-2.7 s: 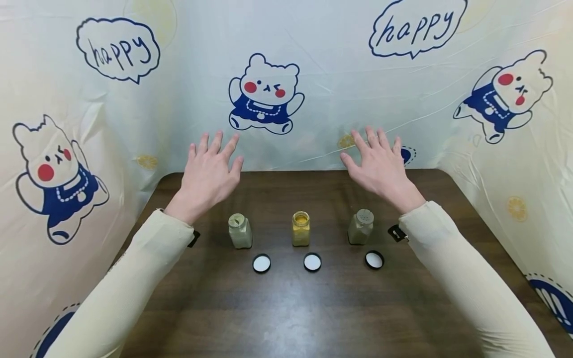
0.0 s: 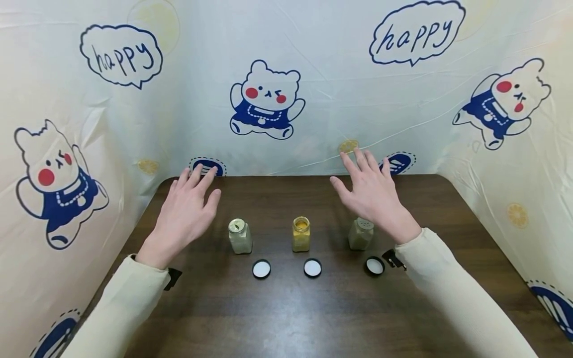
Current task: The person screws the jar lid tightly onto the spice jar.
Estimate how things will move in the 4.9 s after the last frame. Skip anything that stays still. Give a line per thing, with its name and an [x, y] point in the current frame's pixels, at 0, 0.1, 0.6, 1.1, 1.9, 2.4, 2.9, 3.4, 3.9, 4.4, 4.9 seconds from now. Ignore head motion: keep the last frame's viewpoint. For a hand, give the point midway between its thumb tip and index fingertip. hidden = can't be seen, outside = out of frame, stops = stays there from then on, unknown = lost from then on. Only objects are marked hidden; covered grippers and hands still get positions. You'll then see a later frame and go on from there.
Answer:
left hand: [208, 178] [208, 179] [207, 185] [209, 194] [213, 211] [215, 220] [217, 225] [220, 232] [222, 236] [222, 237] [225, 240]

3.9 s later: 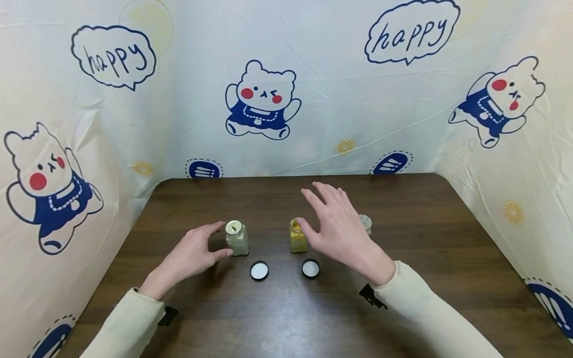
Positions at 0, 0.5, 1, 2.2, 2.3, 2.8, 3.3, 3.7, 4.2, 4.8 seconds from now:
right hand: [292, 206] [287, 214] [278, 227] [261, 257] [260, 259] [254, 265] [251, 270] [250, 271] stops

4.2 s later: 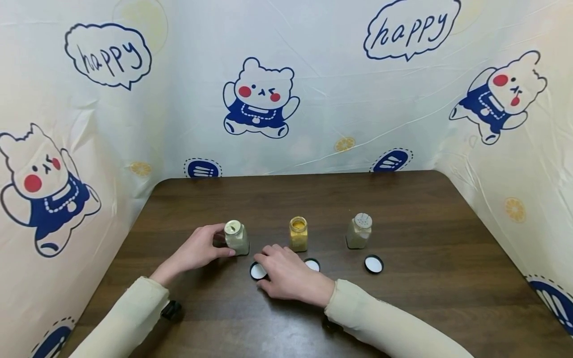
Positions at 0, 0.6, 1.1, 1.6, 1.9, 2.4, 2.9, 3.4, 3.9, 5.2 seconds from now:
right hand: [248, 273] [247, 274] [247, 275] [248, 274] [248, 274] [249, 274] [253, 276] [254, 276] [255, 274] [261, 267]

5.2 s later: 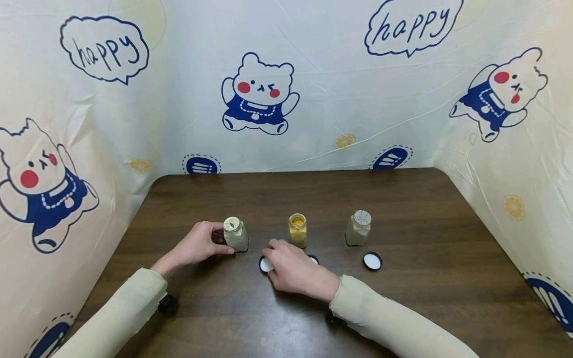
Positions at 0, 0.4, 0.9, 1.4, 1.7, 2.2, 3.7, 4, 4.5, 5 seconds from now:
black jar lid with white liner: [267, 265] [264, 261] [260, 256] [257, 250] [256, 246] [254, 241] [248, 231] stops
right hand: [260, 265] [257, 261] [251, 256] [249, 249] [247, 245] [245, 241] [241, 231] [240, 230] [239, 227] [236, 224]

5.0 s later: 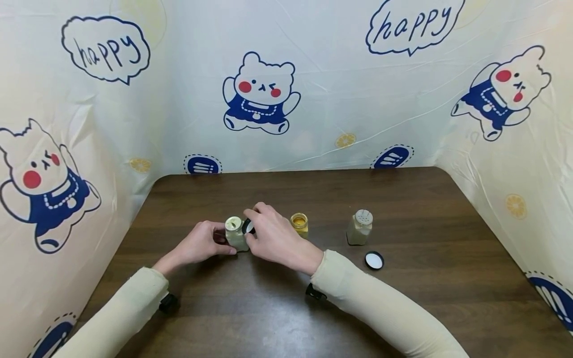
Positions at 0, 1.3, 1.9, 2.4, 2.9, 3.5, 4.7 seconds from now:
black jar lid with white liner: [248, 227] [242, 223] [235, 221] [232, 221] stops
right hand: [237, 223] [228, 219] [221, 218] [219, 217] [218, 224] stops

